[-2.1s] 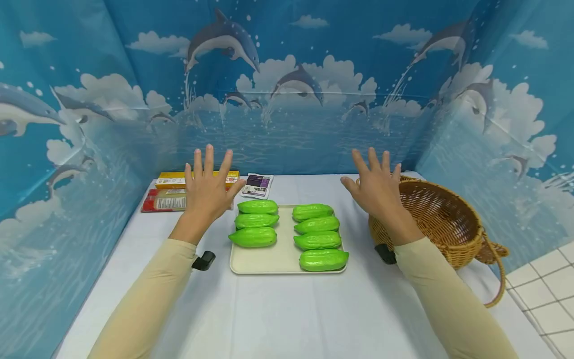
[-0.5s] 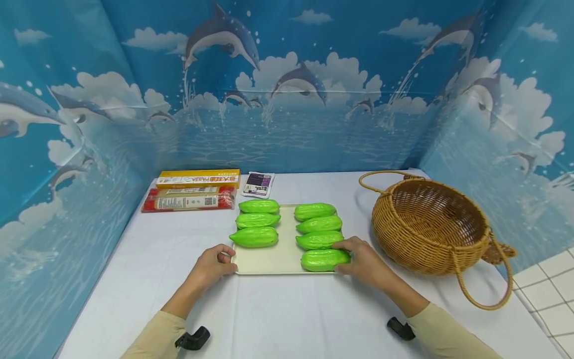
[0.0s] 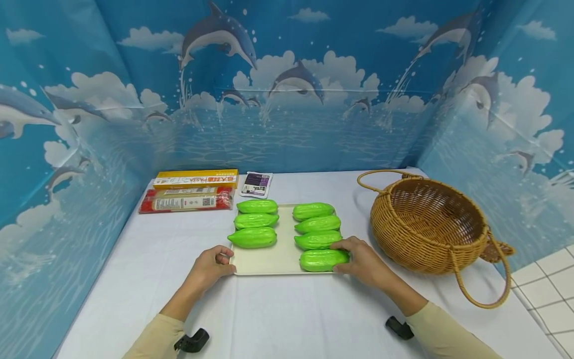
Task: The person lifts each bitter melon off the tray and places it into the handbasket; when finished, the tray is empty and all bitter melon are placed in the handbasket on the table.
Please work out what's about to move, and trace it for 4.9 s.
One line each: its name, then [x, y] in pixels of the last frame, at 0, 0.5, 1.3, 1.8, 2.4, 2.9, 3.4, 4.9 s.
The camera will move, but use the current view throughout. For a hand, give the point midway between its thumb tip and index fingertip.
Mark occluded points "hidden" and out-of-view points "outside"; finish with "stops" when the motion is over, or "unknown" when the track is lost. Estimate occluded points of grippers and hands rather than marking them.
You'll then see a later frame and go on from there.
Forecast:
green bitter melon: [324, 260] [324, 260] [344, 231] [374, 203] [407, 178] [419, 167] [424, 187] [405, 226]
right hand: [341, 258] [341, 258] [362, 234] [388, 203] [419, 175] [430, 162] [432, 181] [410, 221]

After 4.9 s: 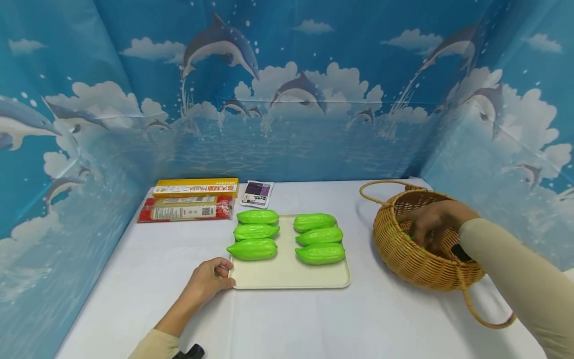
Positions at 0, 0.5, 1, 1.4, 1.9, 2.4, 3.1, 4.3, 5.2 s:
right hand: [414, 233] [410, 236] [409, 234] [413, 215] [428, 203] [418, 221] [357, 244] [341, 246] [339, 251]

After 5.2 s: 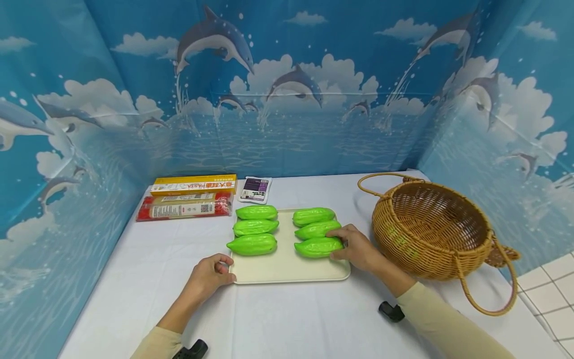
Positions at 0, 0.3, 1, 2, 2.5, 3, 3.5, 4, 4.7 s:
green bitter melon: [319, 247] [319, 247] [318, 249] [327, 236] [348, 217] [375, 203] [398, 191] [418, 180] [432, 194]
right hand: [337, 245] [337, 244] [336, 248] [341, 235] [362, 217] [390, 204] [409, 189] [432, 180] [440, 187]

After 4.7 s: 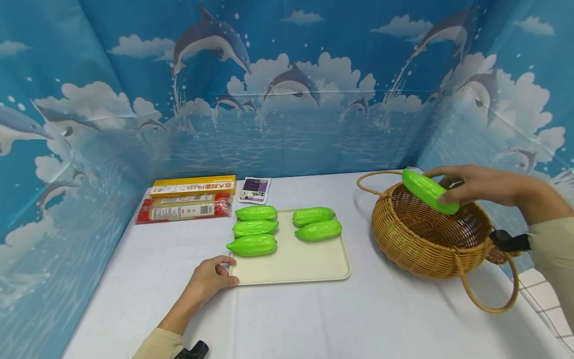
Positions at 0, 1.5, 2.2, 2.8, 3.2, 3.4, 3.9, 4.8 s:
green bitter melon: [430, 191] [415, 231] stops
right hand: [439, 184] [421, 223] [419, 223] [431, 195] [423, 204] [403, 214] [367, 235] [337, 222]

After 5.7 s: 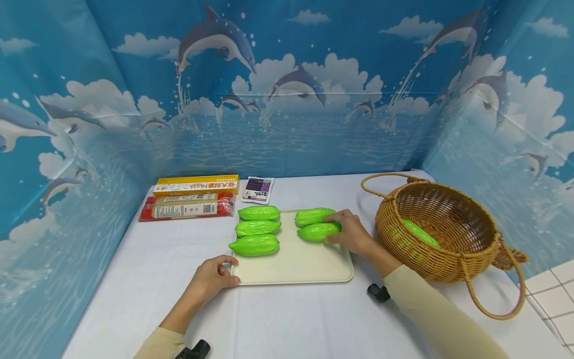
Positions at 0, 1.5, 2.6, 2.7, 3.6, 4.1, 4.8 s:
green bitter melon: [320, 232] [329, 224] [418, 174] [425, 171] [442, 196] [439, 211] [432, 216]
right hand: [334, 229] [337, 221] [425, 166] [432, 162] [447, 186] [437, 200] [432, 206]

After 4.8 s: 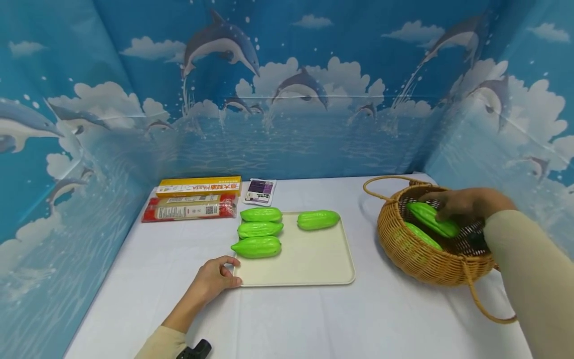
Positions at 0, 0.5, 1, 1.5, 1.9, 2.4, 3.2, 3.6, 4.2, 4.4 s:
green bitter melon: [434, 219] [429, 227] stops
right hand: [435, 209] [434, 216] [430, 218] [428, 203] [437, 186] [373, 214] [322, 213] [320, 217] [321, 212] [321, 210]

